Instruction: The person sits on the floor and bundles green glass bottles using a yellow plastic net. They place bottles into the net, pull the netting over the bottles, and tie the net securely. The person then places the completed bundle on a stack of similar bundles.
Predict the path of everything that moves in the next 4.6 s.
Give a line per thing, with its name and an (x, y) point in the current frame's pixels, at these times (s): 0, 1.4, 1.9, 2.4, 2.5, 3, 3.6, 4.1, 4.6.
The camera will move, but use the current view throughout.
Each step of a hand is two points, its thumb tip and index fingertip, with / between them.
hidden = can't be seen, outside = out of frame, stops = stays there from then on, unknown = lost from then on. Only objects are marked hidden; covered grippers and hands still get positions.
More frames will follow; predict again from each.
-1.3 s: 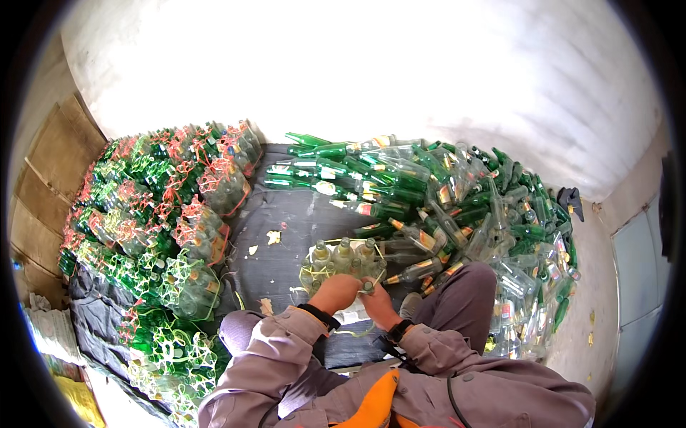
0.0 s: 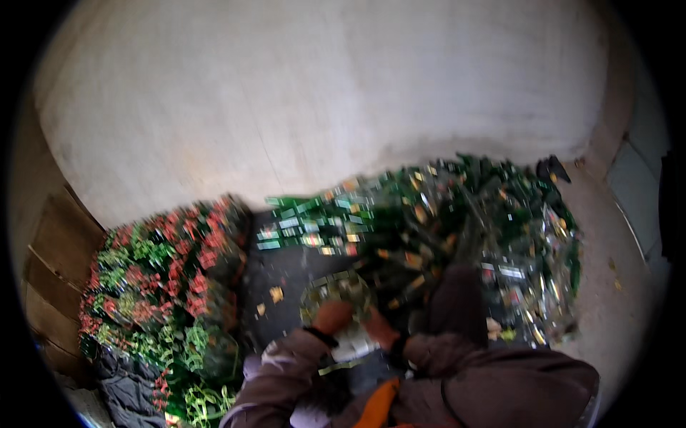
bundle of clear glass bottles: (338, 300) (342, 311) (344, 309) (343, 309) (344, 309) (345, 308) (344, 309) (342, 313) (335, 312)
yellow plastic net cord: (352, 307) (341, 320) (340, 318) (340, 317) (339, 316) (339, 315) (340, 318) (338, 320) (343, 317)
left hand: (348, 315)/(345, 315) (335, 304)/(335, 303) (331, 297)/(332, 295) (330, 295)/(334, 293) (331, 294)/(334, 293) (337, 294)/(339, 295) (335, 295)/(339, 295) (328, 296)/(329, 294) (335, 322)/(338, 316)
right hand: (359, 318)/(363, 304) (348, 331)/(347, 337) (346, 331)/(345, 336) (346, 331)/(343, 337) (345, 331)/(342, 337) (345, 333)/(342, 335) (344, 334)/(347, 339) (349, 336)/(348, 339) (349, 328)/(353, 329)

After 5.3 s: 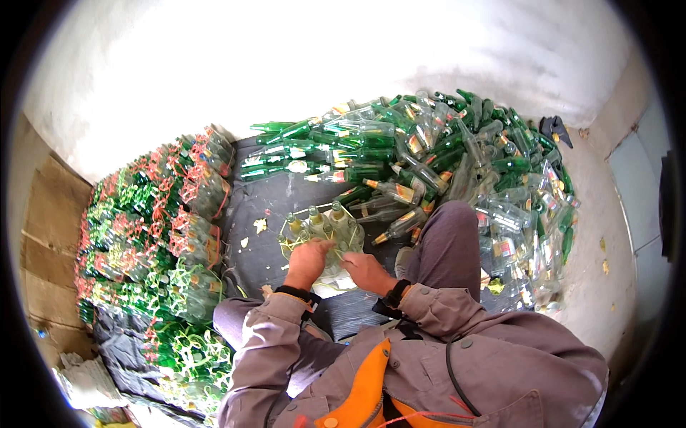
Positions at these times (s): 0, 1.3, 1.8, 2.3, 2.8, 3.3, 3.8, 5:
yellow plastic net cord: (337, 251) (346, 243) (347, 244) (345, 243) (339, 240) (331, 246) (326, 242) (335, 240)
left hand: (323, 251)/(333, 245) (340, 247)/(335, 248) (338, 249)/(334, 252) (332, 252)/(336, 249) (332, 253)/(335, 245) (304, 267)/(292, 262) (297, 248)/(289, 236) (343, 252)/(344, 249)
right hand: (343, 264)/(347, 265) (358, 237)/(361, 238) (357, 243)/(355, 244) (354, 240)/(358, 239) (353, 239)/(349, 220) (352, 239)/(347, 221) (350, 250)/(353, 233) (348, 247)/(353, 234)

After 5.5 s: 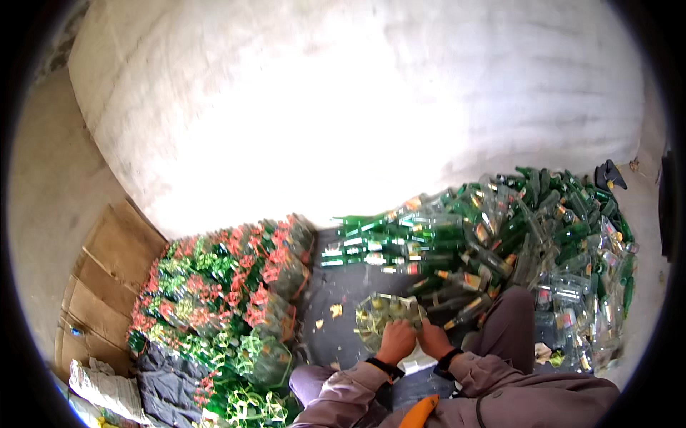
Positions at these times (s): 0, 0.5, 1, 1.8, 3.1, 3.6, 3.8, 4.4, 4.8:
bundle of clear glass bottles: (389, 321) (391, 328) (390, 327) (397, 332) stops
yellow plastic net cord: (407, 321) (407, 329) (407, 327) (405, 338) stops
left hand: (413, 341)/(411, 343) (412, 340)/(411, 342) (414, 339)/(413, 336) (394, 334)/(394, 332) (395, 319)/(396, 319) stops
right hand: (419, 338)/(425, 329) (419, 337)/(422, 327) (421, 336)/(424, 328) (416, 344)/(417, 348) stops

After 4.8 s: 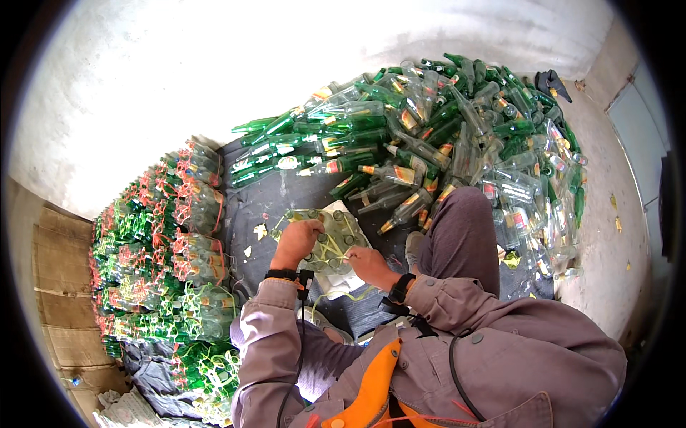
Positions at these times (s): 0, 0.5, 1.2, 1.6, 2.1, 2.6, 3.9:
left hand: (318, 232)/(321, 230) (318, 232)/(321, 231) (343, 261)/(330, 224) (346, 261)/(320, 232) (337, 263)/(335, 244) (340, 260)/(335, 249) (344, 255)/(334, 249)
right hand: (348, 259)/(347, 259) (347, 260)/(350, 258) (351, 256)/(352, 257) (353, 255)/(352, 256) (349, 263)/(354, 262) (352, 260)/(355, 259) (350, 231)/(356, 227)

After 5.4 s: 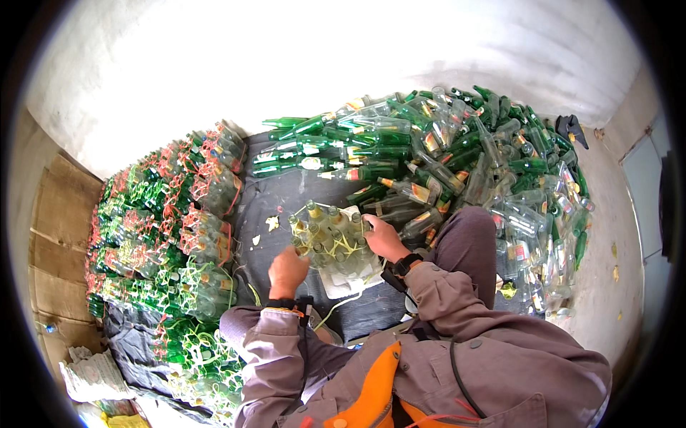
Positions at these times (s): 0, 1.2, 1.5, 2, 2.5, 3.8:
yellow plastic net cord: (341, 244) (324, 234) (323, 233) (336, 231) (339, 246) (344, 244)
left hand: (307, 257)/(295, 252) (352, 245)/(321, 247) (350, 245)/(323, 244) (325, 244)/(311, 230) (348, 265)/(346, 264) (353, 260)/(353, 262)
right hand: (365, 232)/(363, 216) (371, 231)/(369, 216) (371, 233)/(369, 214) (355, 262)/(355, 243) (351, 259)/(355, 245) (354, 255)/(358, 243)

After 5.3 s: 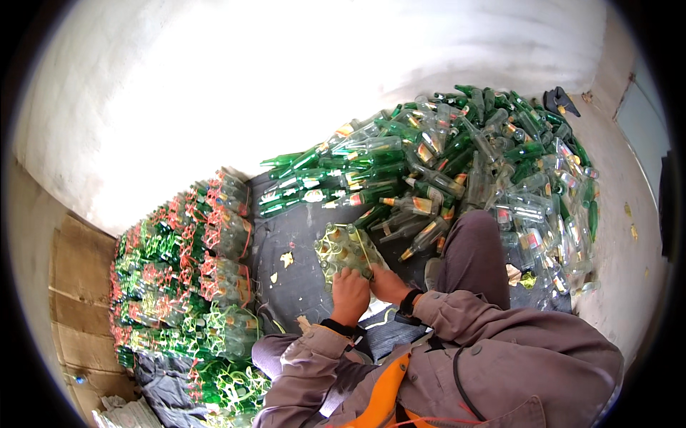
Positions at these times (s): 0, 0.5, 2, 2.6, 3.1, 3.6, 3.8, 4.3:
yellow plastic net cord: (362, 262) (365, 272) (365, 283) (361, 285) (357, 285) stops
left hand: (364, 286)/(362, 288) (359, 285)/(356, 288) (356, 286)/(354, 283) (349, 280)/(346, 278) (345, 280)/(343, 277) (338, 274)/(339, 275) (339, 271)/(337, 271) (337, 267)/(338, 266)
right hand: (367, 279)/(370, 271) (364, 283)/(370, 270) (371, 287)/(374, 289) (369, 286)/(373, 294) (367, 288)/(366, 293) stops

